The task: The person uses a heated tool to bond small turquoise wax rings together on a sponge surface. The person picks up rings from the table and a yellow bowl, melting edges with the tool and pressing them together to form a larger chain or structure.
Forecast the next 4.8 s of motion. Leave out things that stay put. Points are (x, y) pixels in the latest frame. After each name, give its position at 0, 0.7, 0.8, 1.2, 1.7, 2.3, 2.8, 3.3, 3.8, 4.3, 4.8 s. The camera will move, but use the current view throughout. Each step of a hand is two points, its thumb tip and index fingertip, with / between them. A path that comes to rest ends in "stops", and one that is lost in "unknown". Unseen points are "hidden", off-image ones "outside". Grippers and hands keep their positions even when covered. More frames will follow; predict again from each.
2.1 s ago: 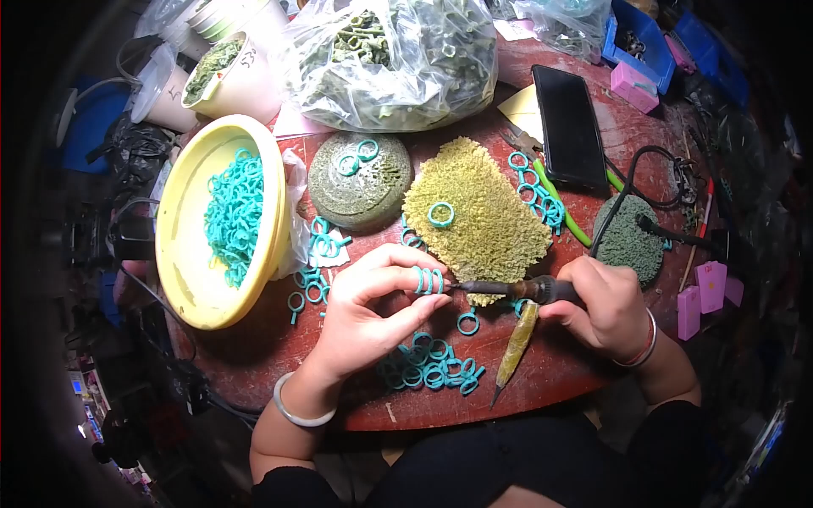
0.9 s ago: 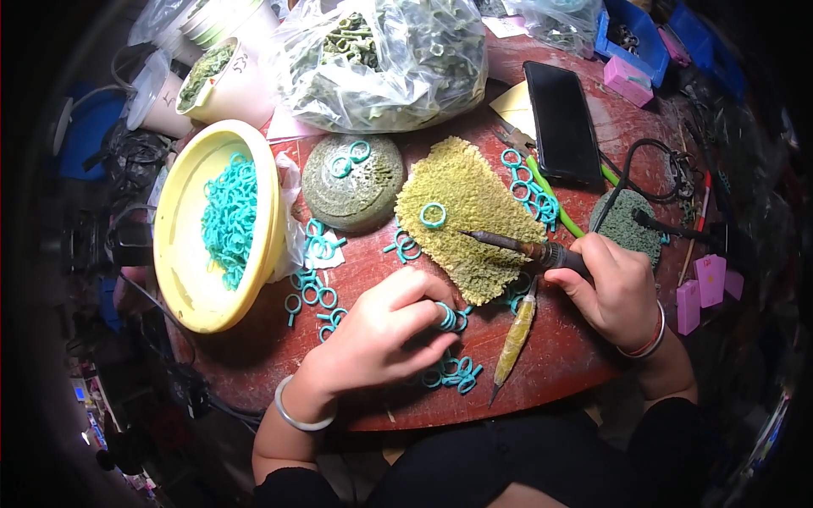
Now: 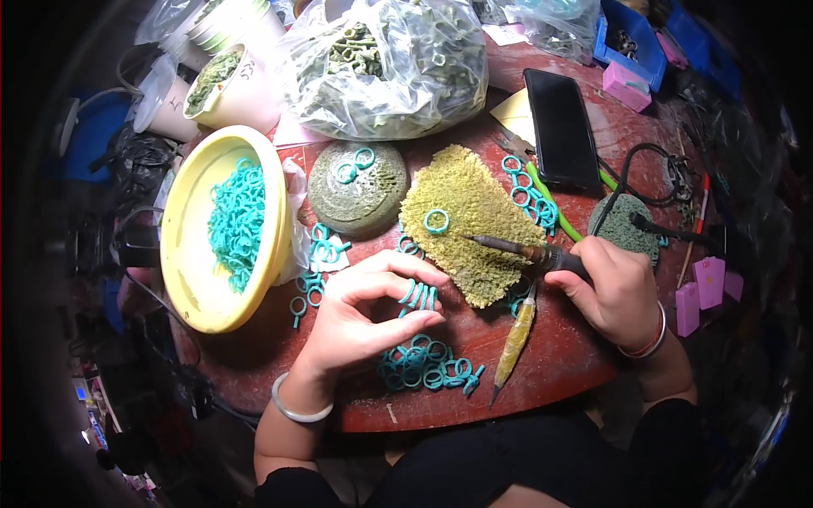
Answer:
soldering iron with black handle: (553, 258) (532, 292) (532, 295) (531, 295) (547, 262) (532, 291) (537, 288) (531, 292) (539, 287) hidden hidden
left hand: (430, 320)/(432, 306) (435, 311)/(432, 296) (435, 310)/(430, 297) (434, 311)/(427, 299) (433, 309)/(429, 295) stops
right hand: (542, 283)/(573, 264) (528, 319)/(555, 290) (527, 320)/(555, 290) (526, 320)/(556, 292) (540, 289)/(573, 271) (527, 317)/(554, 288) (530, 310)/(559, 283) (526, 317)/(554, 290) (531, 311)/(562, 286) unknown

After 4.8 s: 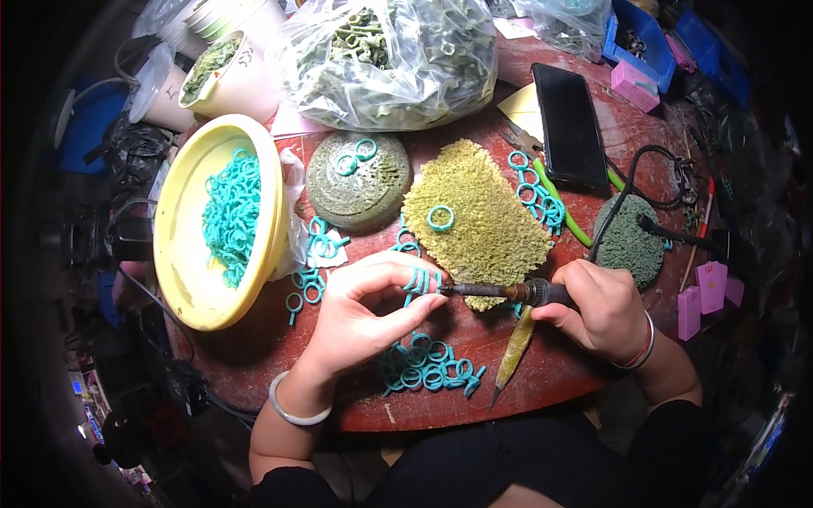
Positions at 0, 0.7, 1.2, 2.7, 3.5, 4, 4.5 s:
soldering iron with black handle: hidden (536, 293) (540, 296) hidden (557, 270) (560, 246) (588, 227)
stack of turquoise wax rings: (423, 281) (423, 281) (423, 280) (427, 288) (251, 238) hidden hidden
left hand: (428, 305)/(431, 294) (429, 303)/(430, 294) (433, 303)/(433, 288) (424, 304)/(426, 291) (291, 238)/(278, 225) (173, 237)/(164, 228) (392, 261)/(397, 237)

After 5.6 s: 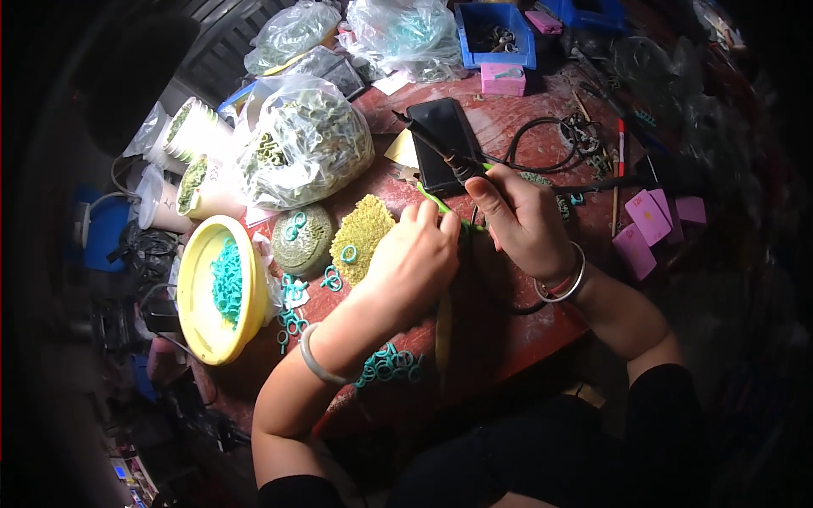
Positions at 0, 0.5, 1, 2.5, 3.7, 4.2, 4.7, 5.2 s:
soldering iron with black handle: (467, 169) (466, 166) (455, 177) (438, 224) (440, 221) (451, 235) (442, 273) (449, 264)
yellow sponge: (365, 239) (365, 239) (361, 246) (357, 259) (357, 259) (357, 259) (357, 259) (357, 251)
cluster of turquoise wax rings: hidden (451, 239) (429, 296) (428, 266) (399, 327) (375, 334) stops
loose bunch of turquoise wax rings: (292, 309) (292, 309) (292, 309) (292, 309) (292, 309) (297, 288) (331, 324) (340, 335)
white paper scrap: (296, 293) (296, 293) (296, 293) (296, 293) (296, 293) (307, 301) (319, 310) (333, 319)
left hand: (447, 245)/(443, 228) (444, 263)/(458, 235) (424, 271)/(427, 261) (419, 310)/(422, 270) (400, 361)/(406, 339) (314, 314)/(299, 287) (345, 341)/(330, 307) (361, 338)/(323, 296)
right hand: (466, 186)/(479, 196) (464, 183)/(483, 200) (453, 192)/(480, 203) (432, 267)/(469, 240) (451, 280)/(467, 238) (459, 286)/(473, 242) (450, 287)/(467, 270) (453, 276)/(475, 263)

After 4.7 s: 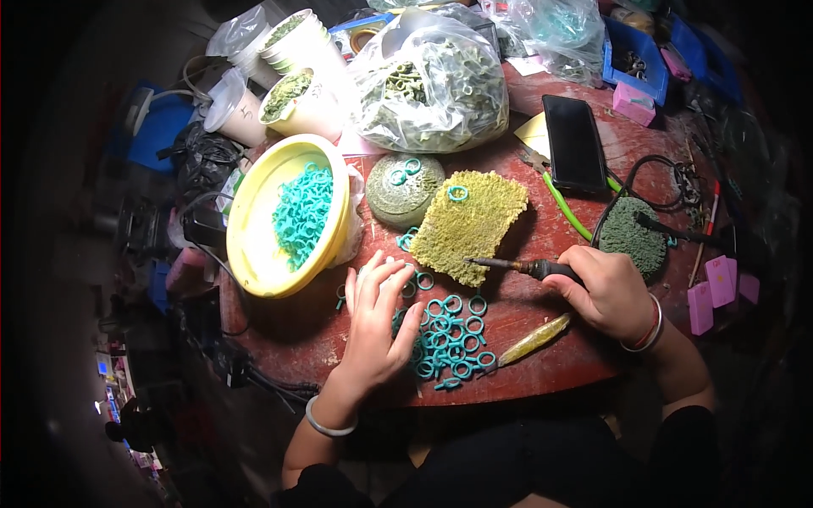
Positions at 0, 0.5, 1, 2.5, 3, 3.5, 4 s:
soldering iron with black handle: (542, 269) (553, 263) (567, 242) (560, 254) (561, 255) (562, 255) (554, 258)
turquoise wax ring: hidden hidden hidden (434, 259) (429, 275) (429, 248) (451, 270)
yellow sponge: (469, 226) (471, 221) (480, 204) stops
loose bunch of turquoise wax rings: (406, 287) (417, 301) (415, 307) (412, 304) (412, 304) (412, 304) hidden
white paper scrap: (408, 269) (424, 284) (435, 289) stops
left hand: (414, 308)/(411, 268) (435, 311)/(409, 255) (424, 280)/(421, 263) (423, 257)/(421, 247) (423, 311)/(418, 292) (426, 263)/(428, 251) (449, 288)/(455, 274)
right hand: (547, 285)/(566, 274) (554, 276)/(576, 270) (570, 256)/(589, 254) (564, 267)/(583, 257) (565, 268)/(584, 257) (565, 268)/(583, 258) (558, 274)/(576, 260)

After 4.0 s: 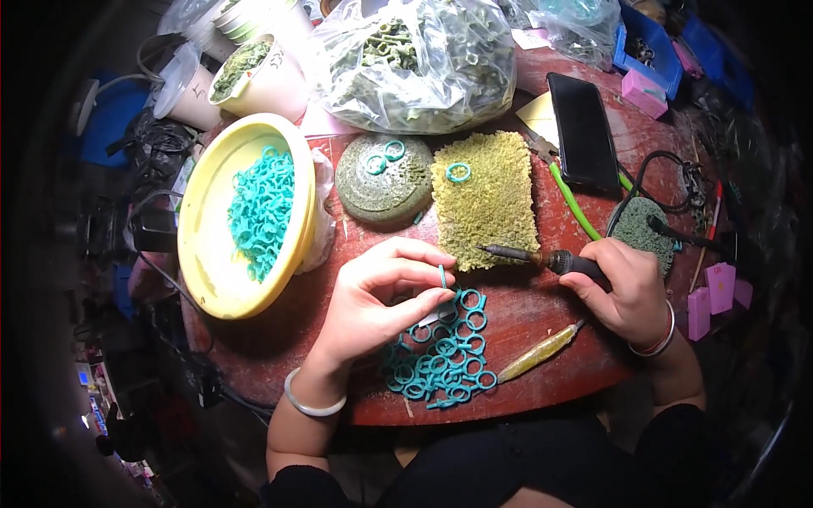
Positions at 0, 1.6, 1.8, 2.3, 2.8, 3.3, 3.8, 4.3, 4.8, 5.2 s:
soldering iron with black handle: (560, 262) (551, 289) (562, 276) (551, 289) (549, 289) (551, 290) (563, 280) (551, 287) (549, 289) (568, 269)
right hand: (564, 280)/(584, 264) (547, 305)/(565, 278) (556, 294)/(575, 274) (547, 307)/(565, 277) (545, 308)/(564, 277) (546, 309)/(565, 277) (554, 299)/(574, 273) (548, 307)/(567, 279) (546, 309)/(564, 279) (559, 290)/(580, 270)

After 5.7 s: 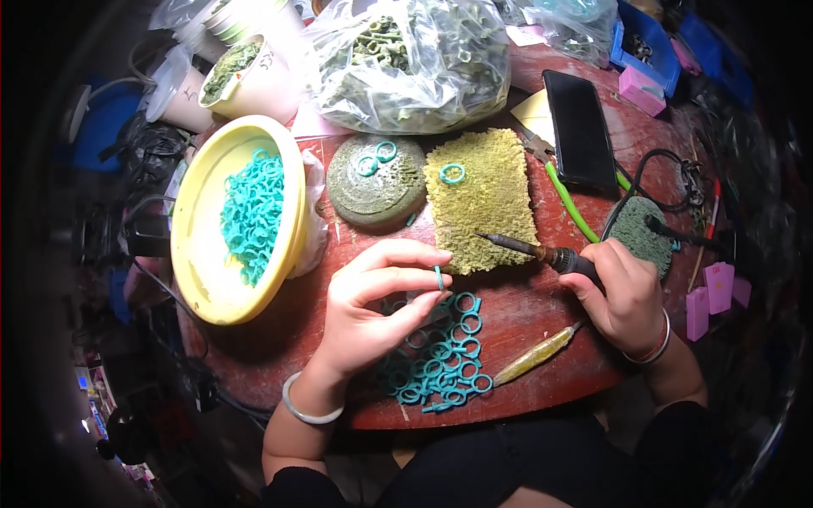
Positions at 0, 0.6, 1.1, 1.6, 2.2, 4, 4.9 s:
soldering iron with black handle: (563, 259) (560, 263) (548, 289) (546, 291) (548, 294) (547, 288) (557, 260)
right hand: (558, 281)/(583, 264) (556, 283)/(581, 267) (544, 310)/(562, 279) (543, 310)/(561, 279) (543, 312)/(563, 282) (543, 309)/(563, 278) (556, 280)/(580, 264)

